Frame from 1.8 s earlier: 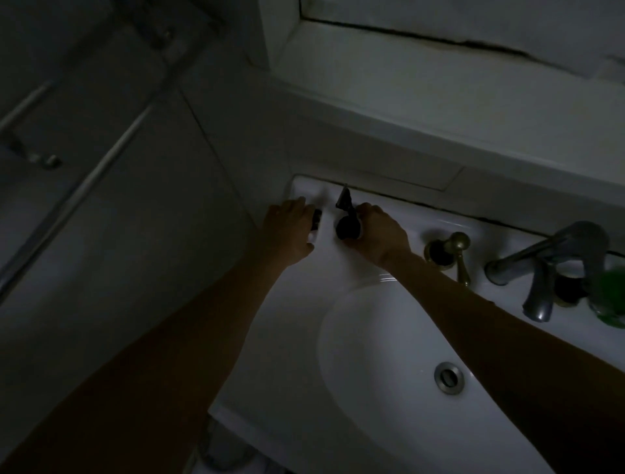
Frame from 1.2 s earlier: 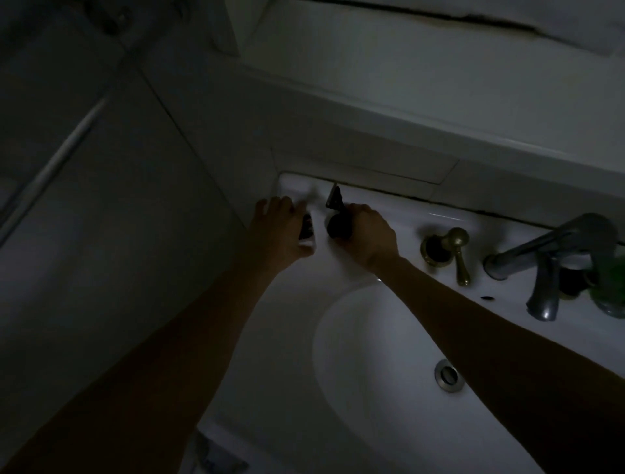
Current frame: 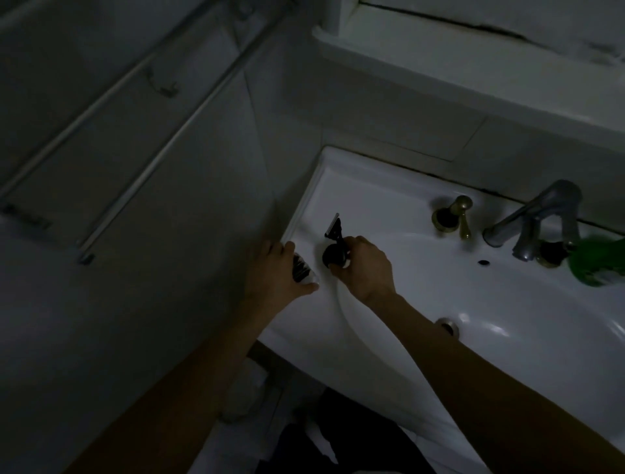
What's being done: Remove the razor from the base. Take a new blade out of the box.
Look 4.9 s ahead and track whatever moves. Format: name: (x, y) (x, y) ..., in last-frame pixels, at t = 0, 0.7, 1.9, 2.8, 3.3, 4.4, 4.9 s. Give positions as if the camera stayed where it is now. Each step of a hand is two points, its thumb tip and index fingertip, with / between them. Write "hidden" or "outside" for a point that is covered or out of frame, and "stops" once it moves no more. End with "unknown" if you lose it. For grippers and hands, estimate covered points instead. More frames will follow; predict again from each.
black razor handle: (341, 241) (319, 292) (321, 297) (324, 320) (331, 362) (338, 360) (348, 371)
round black razor base: (334, 256) (315, 304) stops
clear plastic blade box: (303, 270) (285, 308) (288, 299) stops
black razor blade cartridge: (334, 228) (311, 280) (312, 285) (311, 291) (298, 340) (294, 350) (299, 347)
left hand: (320, 287)/(290, 256) (298, 332)/(279, 290) (283, 323)/(291, 272) (301, 313)/(301, 255) (301, 344)/(312, 317) (304, 358)/(307, 323) (302, 354)/(304, 325)
right hand: (331, 263)/(338, 248) (309, 308)/(319, 288) (310, 307)/(327, 282) (319, 322)/(329, 327) (326, 356)/(327, 363) (333, 338)/(344, 369) (347, 367)/(351, 361)

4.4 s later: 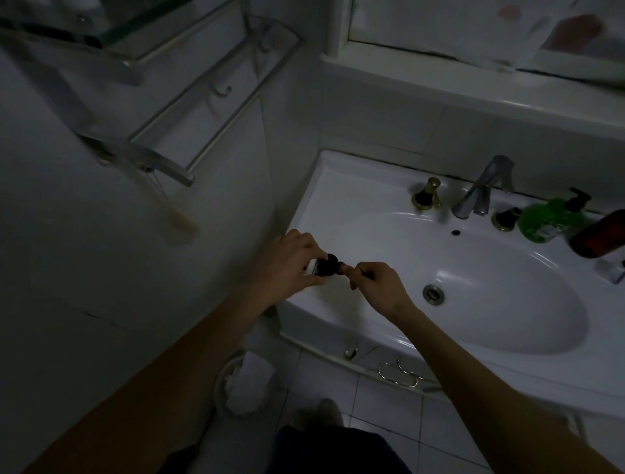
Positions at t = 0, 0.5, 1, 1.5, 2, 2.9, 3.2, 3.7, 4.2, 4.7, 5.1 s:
black razor handle: (353, 272) (358, 299) (354, 298) (351, 301) (350, 303) (359, 307) stops
clear plastic blade box: (304, 254) (304, 254) (304, 254) (304, 254) (304, 257) (309, 251) (332, 240) (348, 234) (349, 226) (359, 230) (358, 234)
black razor blade cartridge: (320, 266) (318, 286) (316, 282) stops
left hand: (326, 279)/(327, 256) (319, 296)/(319, 276) (321, 291)/(317, 275) (317, 290)/(317, 272) (301, 278)/(302, 261) (327, 269)/(307, 238) (350, 254)/(328, 225) (361, 250)/(351, 220) (363, 242)/(345, 213) (372, 248)/(354, 216) (370, 251)/(355, 221)
right hand: (347, 264)/(356, 289) (357, 301)/(360, 298) (354, 298)/(354, 295) (351, 303)/(351, 298) (349, 304)/(352, 297) (350, 265)/(353, 263) (348, 237)/(346, 236) (370, 227)/(363, 227) (363, 228)/(365, 228) (375, 231)/(376, 232) (374, 236)/(376, 239)

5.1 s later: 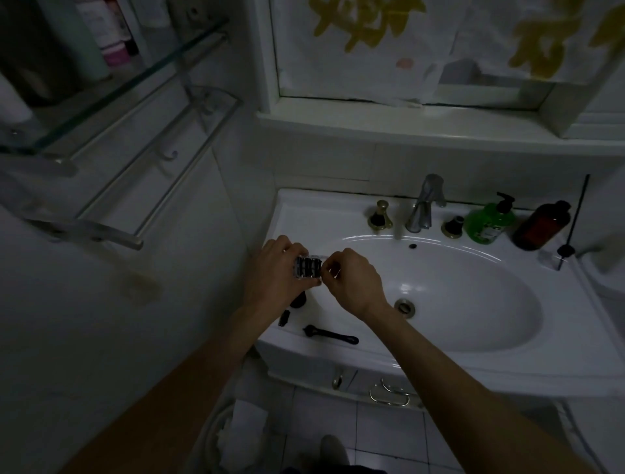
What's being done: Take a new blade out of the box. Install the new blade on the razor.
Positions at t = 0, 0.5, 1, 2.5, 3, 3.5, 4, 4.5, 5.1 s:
clear plastic blade box: (310, 267) (307, 270) (306, 269) (269, 289) (265, 291) (266, 290) (267, 291) hidden hidden
black razor blade cartridge: (317, 268) (315, 270) (315, 270) (321, 281) (324, 288) (324, 287) (324, 293) (313, 300) (302, 306)
left hand: (322, 281)/(305, 255) (317, 283)/(302, 260) (317, 284)/(302, 259) (278, 299)/(262, 290) (276, 300)/(255, 302) (282, 302)/(259, 305) (284, 306)/(254, 305) (314, 320)/(307, 285) (307, 315)/(300, 299)
right hand: (324, 266)/(328, 268) (318, 271)/(325, 272) (317, 272)/(326, 268) (324, 284)/(330, 287) (328, 291)/(334, 292) (329, 291)/(333, 294) (329, 298)/(333, 299) (317, 303)/(321, 304) (321, 312)/(322, 308)

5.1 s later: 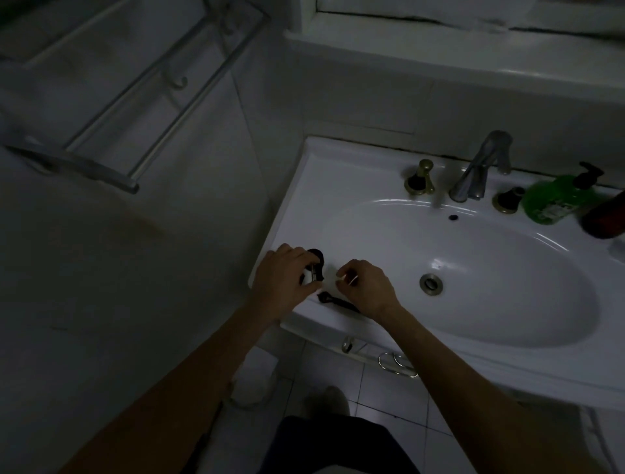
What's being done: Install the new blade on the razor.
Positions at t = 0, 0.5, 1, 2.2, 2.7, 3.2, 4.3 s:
black razor handle: (342, 303) (337, 299) (339, 270) (332, 257) (332, 259) (338, 250) (315, 243)
black razor blade cartridge: (317, 273) (310, 282) (302, 261) (314, 252) (312, 256) (311, 242) (302, 231)
left hand: (322, 283)/(317, 264) (314, 293)/(309, 272) (306, 272)/(303, 251) (325, 262)/(324, 245) (330, 264)/(330, 248) (315, 250)/(312, 230) (274, 273)/(273, 259)
right hand: (338, 281)/(340, 277) (334, 302)/(339, 301) (337, 276)/(327, 271) (323, 244)/(337, 270) (324, 249)/(341, 270) (335, 254)/(335, 255) (313, 250)/(313, 245)

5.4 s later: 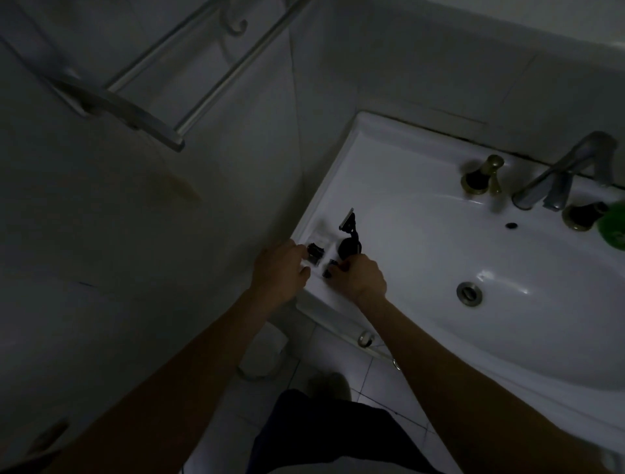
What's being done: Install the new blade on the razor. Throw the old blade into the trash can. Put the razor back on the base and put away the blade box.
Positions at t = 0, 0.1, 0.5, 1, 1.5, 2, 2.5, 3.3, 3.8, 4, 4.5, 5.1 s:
black razor handle: (355, 237) (355, 237) (355, 237) (355, 237) (355, 237) (355, 237) (355, 237) (355, 237) (356, 237) (360, 233) (419, 135) outside
round black razor base: (349, 249) (349, 249) (349, 249) (349, 249) (349, 249) (349, 249) (349, 249) (349, 249) (349, 248) (351, 245) (395, 172) outside
clear plastic blade box: (316, 251) (316, 251) (316, 251) (316, 251) (316, 251) (316, 251) (316, 251) (316, 251) (317, 245) (314, 237) (344, 147) outside
black razor blade cartridge: (329, 270) (330, 270) (326, 266) (270, 305) (251, 327) (259, 352) (259, 352) (259, 352) (259, 352) (259, 352) (259, 352) hidden
black razor blade cartridge: (348, 222) (348, 222) (348, 222) (348, 222) (348, 222) (348, 222) (348, 222) (348, 222) (348, 221) (356, 218) (424, 94) hidden
left hand: (307, 266)/(305, 255) (307, 270)/(306, 257) (299, 276)/(298, 261) (248, 334)/(240, 314) (219, 363)/(206, 350) (204, 368)/(195, 348) (237, 309)/(240, 294) (328, 261)/(307, 237) (320, 257)/(307, 232) (317, 249)/(306, 223) (351, 161)/(340, 134) outside
right hand: (329, 268)/(340, 279) (330, 270)/(341, 277) (328, 269)/(337, 280) (253, 320)/(269, 332) (215, 352)/(230, 355) (244, 333)/(260, 339) (274, 297)/(281, 305) (343, 256)/(368, 238) (344, 249)/(355, 234) (347, 245)/(356, 234) (383, 178)/(396, 165) outside

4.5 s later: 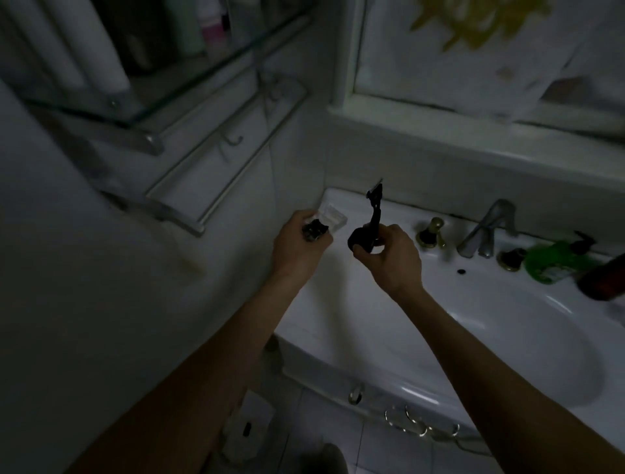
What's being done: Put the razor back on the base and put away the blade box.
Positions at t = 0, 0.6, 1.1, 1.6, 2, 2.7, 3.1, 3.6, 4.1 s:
black razor handle: (376, 215) (432, 36) outside outside outside outside stops
round black razor base: (362, 240) (399, 102) outside outside (249, 9) stops
clear plastic blade box: (322, 225) (325, 105) (294, 91) (295, 99) (289, 100) (300, 72) (322, 42) outside (270, 6)
black razor blade cartridge: (375, 192) outside outside outside outside outside stops
left hand: (329, 236)/(319, 216) (339, 104)/(316, 84) (321, 84)/(307, 74) (319, 93)/(300, 80) (311, 93)/(293, 79) (322, 66)/(316, 67) (335, 47)/(326, 50) (303, 74)/(310, 59) (288, 83)/(300, 67)
right hand: (354, 246)/(362, 235) (388, 102)/(396, 109) outside/(329, 1) outside/(262, 9) (240, 16)/(257, 21) (325, 24)/(313, 20) (354, 37)/(345, 20) outside (255, 5)/outside

